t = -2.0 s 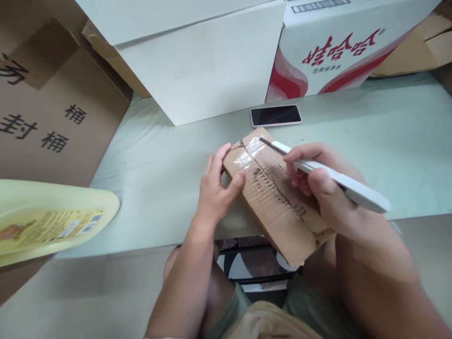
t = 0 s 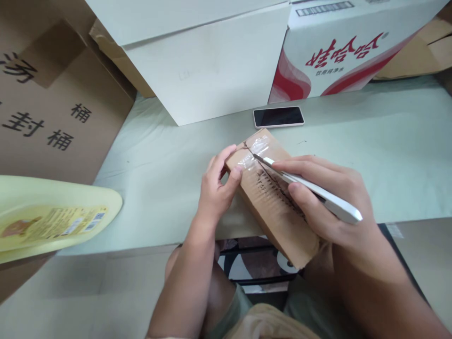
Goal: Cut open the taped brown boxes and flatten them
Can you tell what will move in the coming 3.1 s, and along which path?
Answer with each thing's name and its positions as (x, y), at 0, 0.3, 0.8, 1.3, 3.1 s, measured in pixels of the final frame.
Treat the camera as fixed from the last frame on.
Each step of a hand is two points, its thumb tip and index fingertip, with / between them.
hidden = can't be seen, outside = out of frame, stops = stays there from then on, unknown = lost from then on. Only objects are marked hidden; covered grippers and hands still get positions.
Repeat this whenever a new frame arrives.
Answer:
small taped brown cardboard box: (275, 199) (275, 199) (275, 203) (268, 206) (242, 168)
white utility knife: (311, 189) (325, 193) (327, 210) (322, 210) (325, 150)
left hand: (242, 165)/(236, 148) (242, 165)/(236, 148) (222, 166)/(230, 153) (206, 158)/(220, 168) (195, 153)/(195, 155)
right hand: (286, 183)/(268, 174) (293, 180)/(275, 181) (295, 214)/(266, 197) (293, 213)/(264, 199) (295, 162)/(288, 155)

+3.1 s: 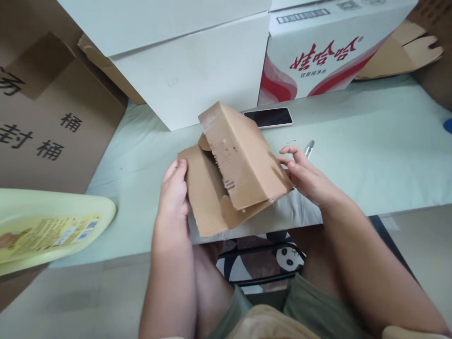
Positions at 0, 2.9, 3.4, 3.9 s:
small taped brown cardboard box: (233, 169) (230, 182) (245, 195) (241, 195)
right hand: (282, 162)/(277, 155) (292, 157)/(295, 140) (290, 172)/(286, 154) (295, 149)/(287, 159)

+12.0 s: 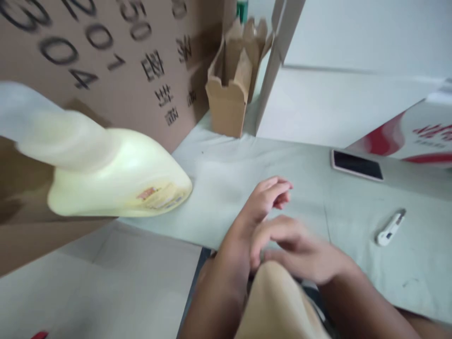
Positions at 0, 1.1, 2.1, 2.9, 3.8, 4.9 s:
small taped brown cardboard box: (230, 92) (301, 204) (330, 215) (323, 173) (317, 231) (323, 226)
white utility knife: (390, 228) (390, 228) (390, 228) (390, 228) (390, 228) outside
left hand: (291, 184)/(290, 189) (246, 173)/(253, 160) (335, 182)/(310, 171) (286, 166)/(284, 171) (332, 190)/(316, 170) (334, 176)/(314, 177)
right hand: (265, 189)/(261, 196) (432, 272)/(420, 280) outside/(449, 232) (413, 248)/(370, 210) (420, 266)/(380, 242) outside

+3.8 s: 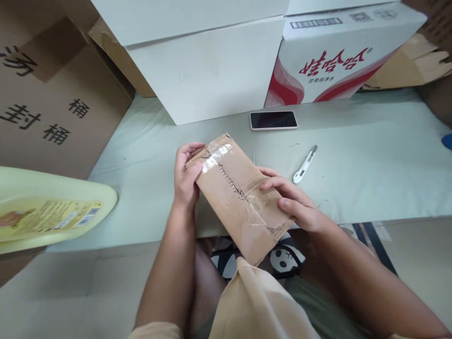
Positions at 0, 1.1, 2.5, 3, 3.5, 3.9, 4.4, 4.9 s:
small taped brown cardboard box: (240, 198) (248, 192) (243, 194) (242, 196) stops
white utility knife: (304, 165) (293, 172) (257, 179) (271, 189) (262, 180) (254, 176) (252, 175) (250, 177)
left hand: (203, 162)/(197, 147) (201, 148)/(207, 153) (200, 150)/(207, 153) (191, 159)/(204, 149) (199, 154)/(204, 155) (200, 154)/(203, 156) (201, 152)/(205, 156) (203, 152)/(205, 159)
right hand: (274, 201)/(257, 192) (297, 173)/(285, 156) (272, 189)/(256, 186) (286, 197)/(267, 196) (274, 193)/(257, 189) (264, 186)/(249, 182) (264, 184)/(249, 177) (264, 186)/(248, 181)

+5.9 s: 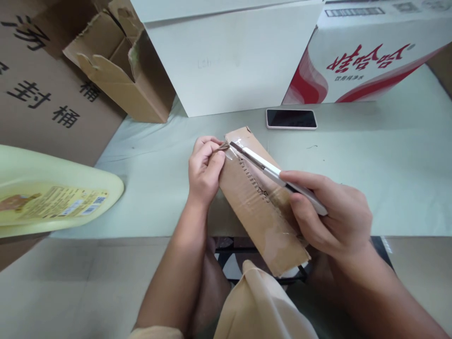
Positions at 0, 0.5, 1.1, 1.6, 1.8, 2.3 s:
white utility knife: (280, 178) (273, 178) (277, 178) (277, 178) (282, 183) (315, 155)
left hand: (225, 148)/(222, 163) (224, 149)/(222, 165) (223, 151)/(221, 164) (221, 152)/(222, 164) (222, 152)/(223, 165) (202, 145)/(216, 155)
right hand: (294, 191)/(274, 183) (293, 192)/(272, 186) (294, 192)/(273, 189) (293, 195)/(276, 192) (294, 195)/(279, 194) (343, 173)/(332, 157)

